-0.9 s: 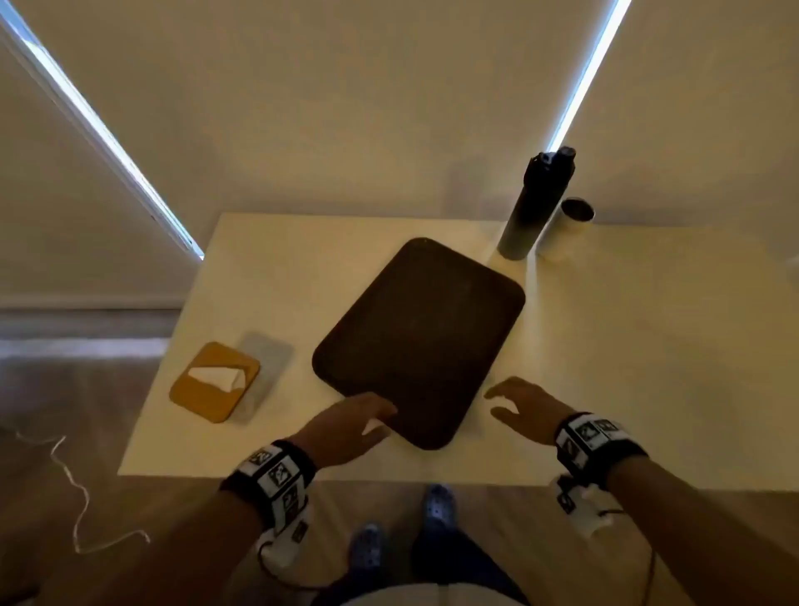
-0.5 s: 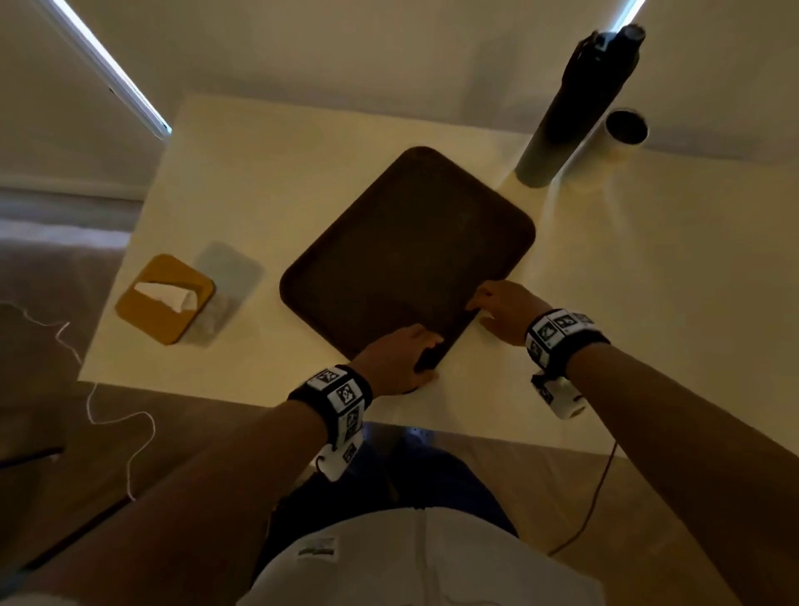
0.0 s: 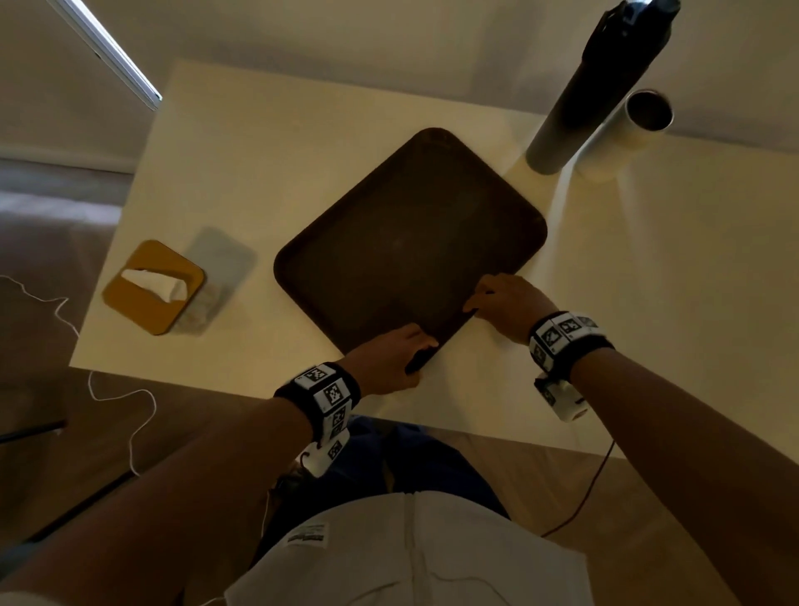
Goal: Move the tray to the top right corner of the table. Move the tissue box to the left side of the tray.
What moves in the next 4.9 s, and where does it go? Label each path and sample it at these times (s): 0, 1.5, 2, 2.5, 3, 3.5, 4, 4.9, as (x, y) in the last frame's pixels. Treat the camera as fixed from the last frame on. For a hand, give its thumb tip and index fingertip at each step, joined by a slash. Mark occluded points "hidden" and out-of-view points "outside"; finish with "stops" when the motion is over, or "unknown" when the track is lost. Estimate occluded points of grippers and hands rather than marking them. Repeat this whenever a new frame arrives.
dark brown tray: (411, 252) (396, 205) (392, 186) (389, 176) stops
tissue box with wooden lid: (155, 286) (155, 286) (155, 286) (155, 286) (155, 286) (155, 286) (155, 286) (153, 231)
left hand: (420, 374)/(434, 341) (298, 268)/(266, 226) (301, 250)/(265, 214) (296, 237)/(262, 201) (295, 239)/(263, 202) (273, 220)/(254, 175) (125, 342)/(107, 255) (119, 266)/(133, 211)
right hand: (481, 316)/(467, 306) (452, 302)/(508, 279) (451, 276)/(496, 254) (446, 263)/(490, 242) (447, 264)/(491, 241) (396, 237)/(419, 190) (210, 309)/(212, 249) (161, 263)/(180, 212)

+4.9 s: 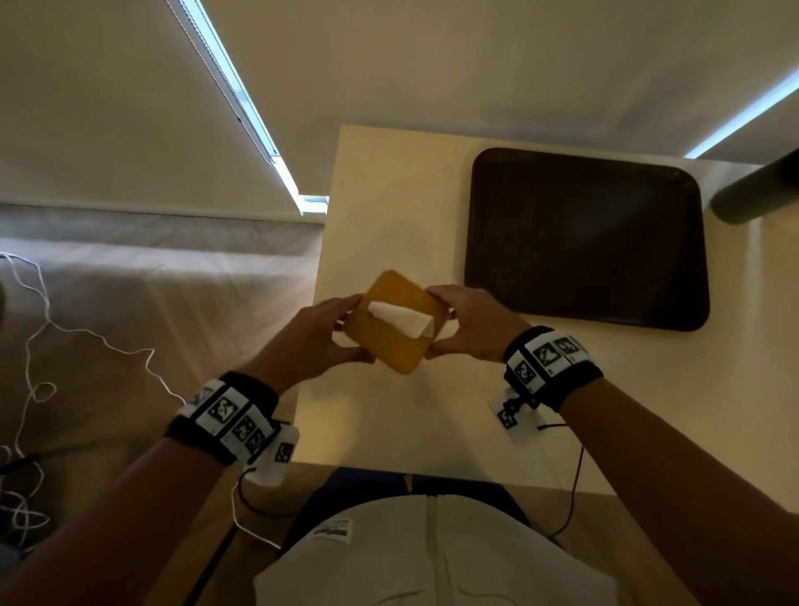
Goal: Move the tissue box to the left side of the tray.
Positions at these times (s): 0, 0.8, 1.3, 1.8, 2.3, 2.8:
tissue box with wooden lid: (397, 321) (404, 155) (404, 151) (404, 148) stops
left hand: (373, 363)/(368, 300) (380, 193)/(379, 150) (380, 164)/(369, 143) (374, 150)/(379, 147) (385, 178)/(379, 150) (381, 176)/(378, 148)
right hand: (424, 359)/(420, 300) (426, 189)/(428, 143) (407, 194)/(454, 140) (394, 194)/(438, 151) (414, 184)/(436, 134) (413, 183)/(439, 139)

